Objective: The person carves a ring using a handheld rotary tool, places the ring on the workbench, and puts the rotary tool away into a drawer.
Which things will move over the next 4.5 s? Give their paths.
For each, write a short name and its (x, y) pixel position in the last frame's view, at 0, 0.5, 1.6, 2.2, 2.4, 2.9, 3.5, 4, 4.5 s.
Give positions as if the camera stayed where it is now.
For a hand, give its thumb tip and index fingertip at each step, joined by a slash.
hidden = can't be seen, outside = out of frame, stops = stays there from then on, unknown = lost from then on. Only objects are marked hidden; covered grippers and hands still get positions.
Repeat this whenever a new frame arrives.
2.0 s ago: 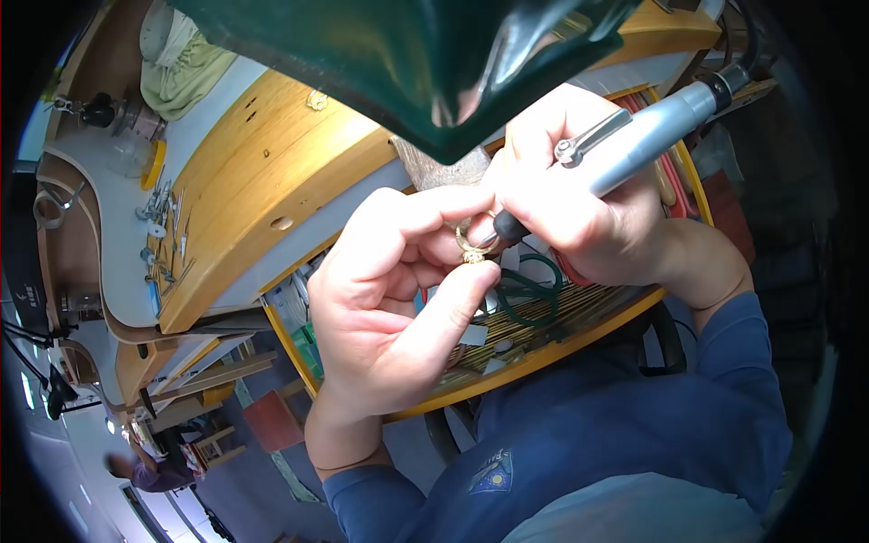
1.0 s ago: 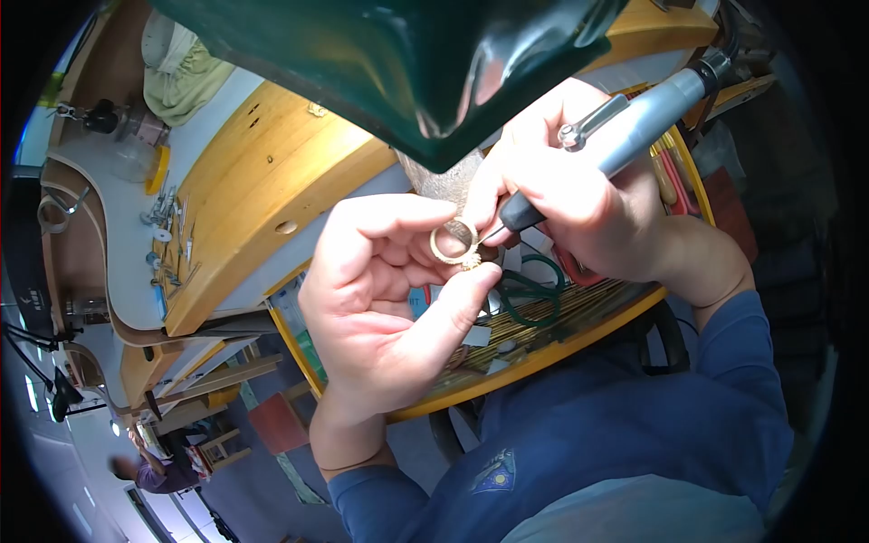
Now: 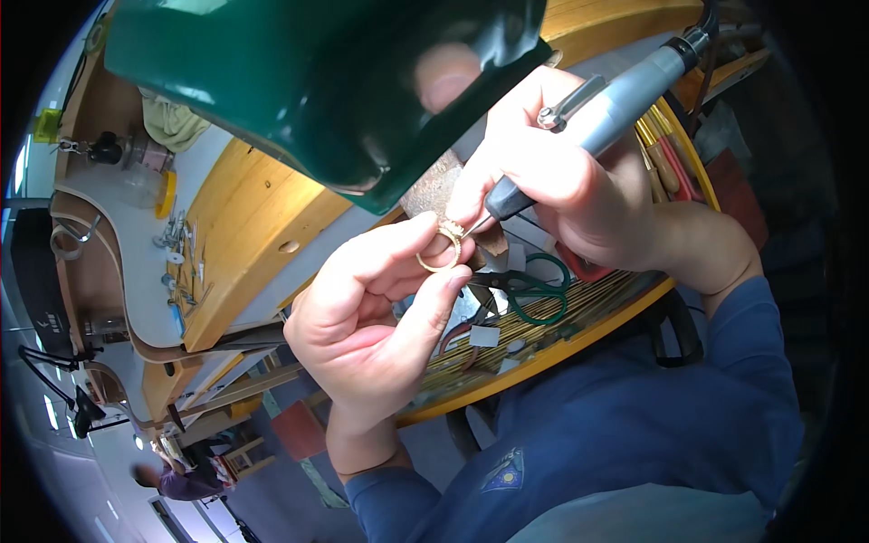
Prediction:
gold ring: (440, 248) (446, 252) (433, 253) (455, 257) (458, 260) (454, 256) stops
silver rotary tool handpiece: (592, 128) (593, 127) (595, 140) (599, 137) (592, 138) (582, 141) stops
left hand: (459, 275)/(419, 220) (463, 279)/(431, 234) (437, 270)/(406, 214) (466, 280)/(431, 202) (477, 285)/(435, 216) (472, 280)/(427, 216) (467, 279)/(430, 218) stops
right hand: (509, 146)/(509, 150) (518, 142)/(513, 149) (512, 148)/(509, 154) (520, 156)/(521, 163) (513, 164)/(515, 162) (494, 183)/(510, 158) (487, 175)/(505, 156) (491, 181)/(506, 154) (493, 181)/(510, 157)

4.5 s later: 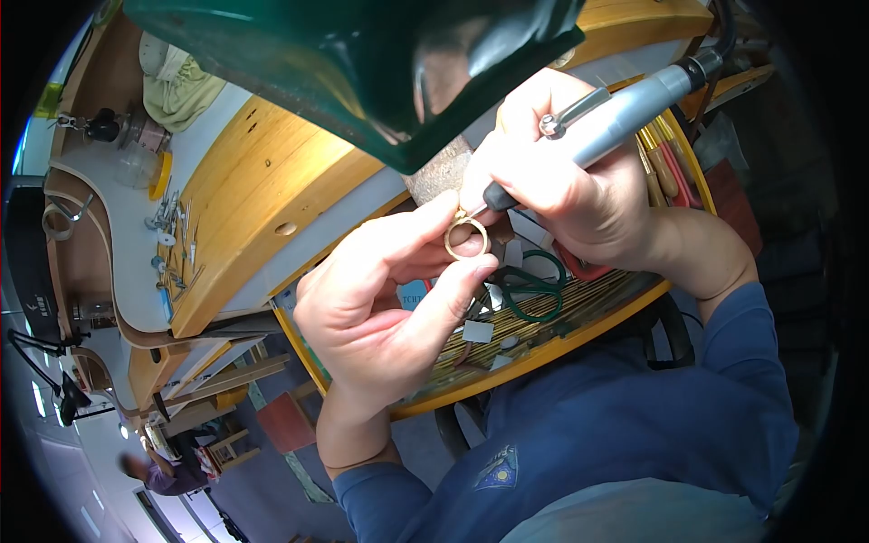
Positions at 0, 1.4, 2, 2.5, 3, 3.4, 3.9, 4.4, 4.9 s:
gold ring: (466, 238) (464, 235) (464, 233) (467, 235) (468, 235) (471, 237) (471, 236) (470, 235) (293, 167)
silver rotary tool handpiece: (600, 130) (596, 126) (599, 127) (598, 131) (600, 131) (601, 134) (602, 135) (610, 125) (608, 97)
left hand: (476, 266)/(443, 199) (474, 259)/(442, 202) (476, 257)/(437, 202) (480, 258)/(437, 203) (480, 258)/(437, 203) (486, 266)/(442, 214) (487, 261)/(443, 209) (485, 262)/(445, 206) (313, 178)/(276, 159)
right hand: (509, 163)/(525, 141) (516, 149)/(523, 137) (512, 156)/(524, 140) (502, 166)/(518, 144) (500, 170)/(516, 146) (500, 179)/(520, 154) (500, 180)/(520, 156) (510, 162)/(523, 149) (526, 129)/(523, 130)

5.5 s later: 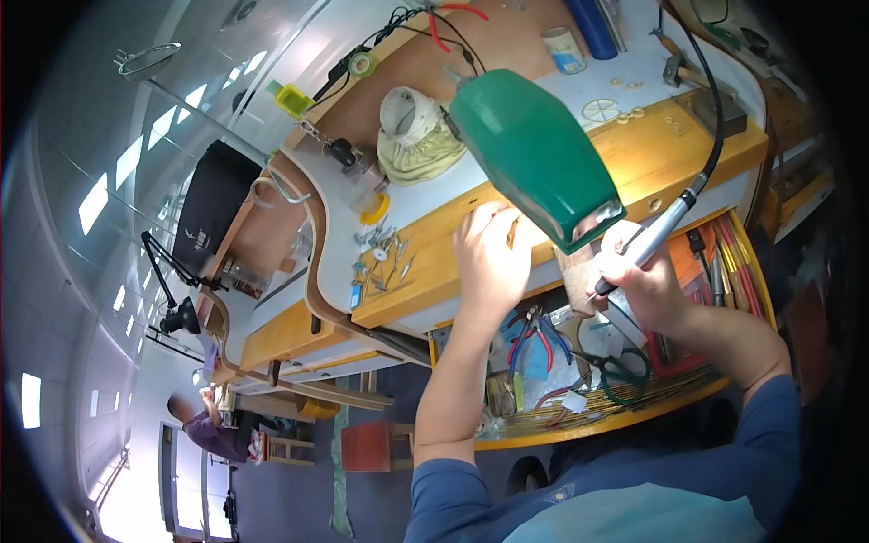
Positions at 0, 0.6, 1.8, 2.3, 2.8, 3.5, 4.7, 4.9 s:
gold ring: hidden hidden (550, 279) (562, 282) (567, 285) (572, 288) stops
silver rotary tool handpiece: (649, 240) (648, 243) (636, 275) (638, 258) (633, 256) (646, 246) stops
left hand: (523, 227)/(518, 215) (526, 206)/(530, 188) (559, 301)/(545, 289) (565, 294)/(558, 277) (564, 292)/(560, 282) (578, 305)/(565, 268) (576, 303)/(562, 274) (575, 307)/(565, 279)
right hand: (606, 265)/(613, 258) (598, 266)/(612, 266) (622, 278)/(619, 268) (611, 285)/(613, 274) (602, 280)/(604, 290) (599, 266)/(603, 264) stops

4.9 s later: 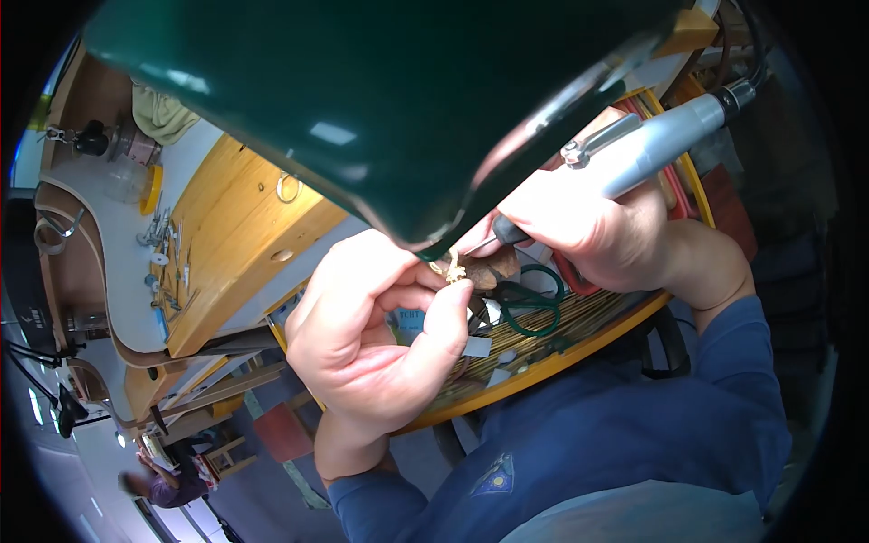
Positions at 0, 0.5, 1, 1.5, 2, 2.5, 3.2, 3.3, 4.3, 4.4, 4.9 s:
silver rotary tool handpiece: (625, 160) (630, 170) (628, 173) (629, 174) (634, 175) (634, 177) (644, 168) (641, 165) (631, 179) stops
left hand: (456, 286)/(426, 243) (434, 289)/(420, 238) (440, 290)/(425, 237) (443, 292)/(429, 238) (447, 293)/(421, 241) (458, 289)/(424, 230) (454, 293)/(426, 233) (457, 295)/(425, 236) (460, 284)/(428, 242) (463, 285)/(425, 240) (454, 287)/(425, 252)
right hand: (518, 207)/(518, 197) (485, 228)/(492, 215) (482, 220)/(482, 239) (488, 217)/(489, 246) (488, 247)/(504, 252) (487, 239)/(513, 252) (515, 245)/(527, 209) (524, 235)/(530, 194) (495, 227)/(507, 219) (490, 230)/(503, 222) (494, 238)/(510, 220)

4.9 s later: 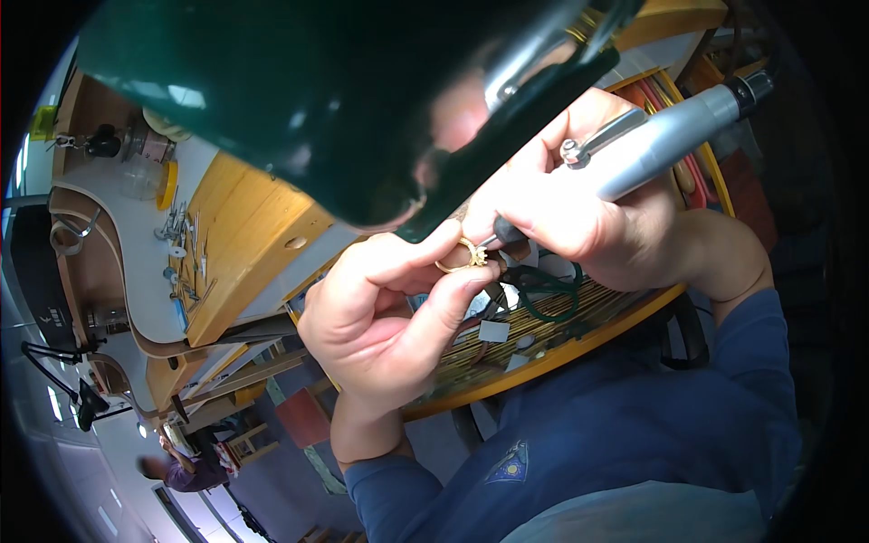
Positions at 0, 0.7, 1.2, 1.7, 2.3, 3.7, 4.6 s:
left hand: (462, 270)/(432, 235) (465, 268)/(439, 231) (466, 270)/(439, 229) (460, 267)/(438, 225) (455, 263)/(436, 225) (462, 272)/(438, 248) (470, 275)/(457, 226)
right hand: (498, 220)/(515, 201) (502, 198)/(536, 228) (503, 202)/(547, 220) (513, 203)/(546, 217) (513, 216)/(532, 198) (522, 225)/(533, 188) (510, 200)/(549, 172)

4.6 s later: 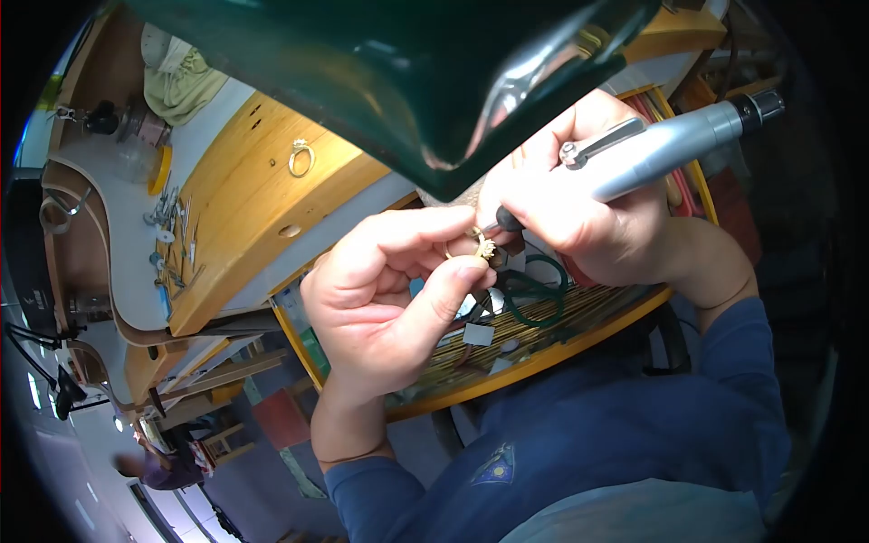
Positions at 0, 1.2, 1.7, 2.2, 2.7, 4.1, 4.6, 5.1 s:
silver rotary tool handpiece: (638, 160) (631, 152) (636, 120) (623, 160) (630, 160) (626, 163) (625, 164) (618, 157)
left hand: (469, 265)/(460, 216) (452, 248)/(455, 221) (461, 245)/(465, 228) stops
right hand: (512, 193)/(550, 169) (556, 133)/(567, 151) (591, 126)/(579, 107) (514, 185)/(538, 163) (521, 185)/(544, 165) (519, 146)/(495, 202) stops

